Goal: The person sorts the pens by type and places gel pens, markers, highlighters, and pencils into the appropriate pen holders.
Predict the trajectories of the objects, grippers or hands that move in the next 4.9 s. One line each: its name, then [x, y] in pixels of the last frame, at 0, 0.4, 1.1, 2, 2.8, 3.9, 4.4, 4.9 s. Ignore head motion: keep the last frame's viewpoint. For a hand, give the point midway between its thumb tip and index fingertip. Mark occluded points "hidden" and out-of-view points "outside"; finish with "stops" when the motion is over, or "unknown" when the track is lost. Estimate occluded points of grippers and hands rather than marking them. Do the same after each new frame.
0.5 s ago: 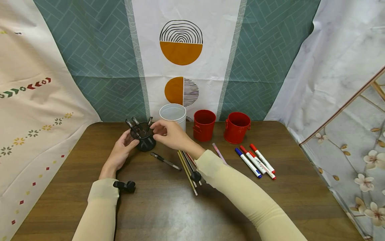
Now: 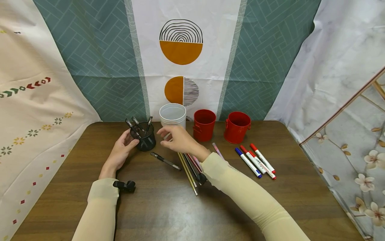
black gel pen: [165, 161] [165, 161] [165, 161] [163, 160] [163, 159] [162, 157] [161, 152] [160, 144]
right hand: [157, 139] [161, 145] [160, 152] [160, 158] [163, 161] [161, 157] [159, 152] [158, 144]

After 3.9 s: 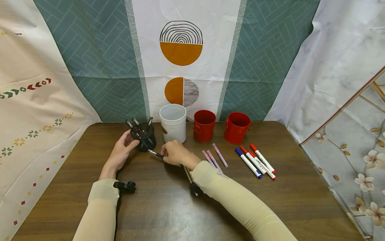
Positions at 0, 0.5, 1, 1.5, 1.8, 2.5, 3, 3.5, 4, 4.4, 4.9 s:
black gel pen: [162, 157] [161, 153] [160, 145] [156, 133] [153, 124] [145, 118] [144, 121] [143, 123] [136, 125] stops
right hand: [161, 157] [159, 153] [158, 145] [153, 132] [151, 124] [142, 117] [142, 120] [141, 124] [141, 124] [150, 123] [176, 125]

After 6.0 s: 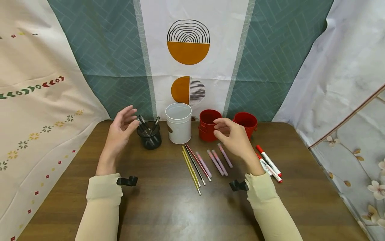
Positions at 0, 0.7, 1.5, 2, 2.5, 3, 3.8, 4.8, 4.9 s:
left hand: [133, 114] [160, 115] [168, 117] [169, 118] [171, 121] [169, 123] [166, 122] stops
right hand: [212, 128] [221, 127] [221, 128] [220, 130] [220, 131] [217, 133] [196, 147] [186, 165] [186, 166]

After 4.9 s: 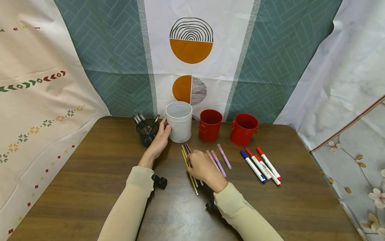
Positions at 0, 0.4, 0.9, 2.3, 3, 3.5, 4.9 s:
yellow pencil: [189, 173] [189, 174] [187, 173] [194, 151] [199, 138] [201, 124] [194, 86]
right hand: [185, 166] [186, 171] [183, 170] [192, 153] [196, 139] [198, 126] [190, 86]

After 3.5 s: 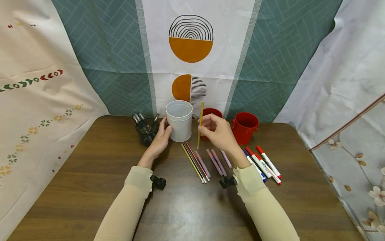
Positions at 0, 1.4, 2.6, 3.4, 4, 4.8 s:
yellow pencil: [200, 125] [193, 86] [183, 99] [167, 112] stops
right hand: [197, 126] [189, 85] [180, 98] [183, 99] [195, 116] [199, 133]

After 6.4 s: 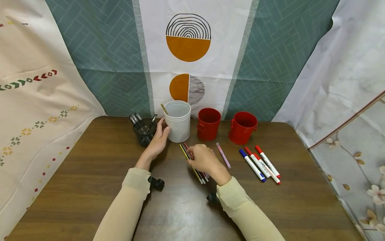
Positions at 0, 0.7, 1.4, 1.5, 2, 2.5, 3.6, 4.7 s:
yellow pencil: [191, 165] [191, 163] [189, 165] [188, 164] [191, 159] [192, 153] [197, 126] [192, 84]
right hand: [185, 157] [186, 159] [187, 163] [186, 162] [190, 158] [191, 154] [195, 129] [189, 88]

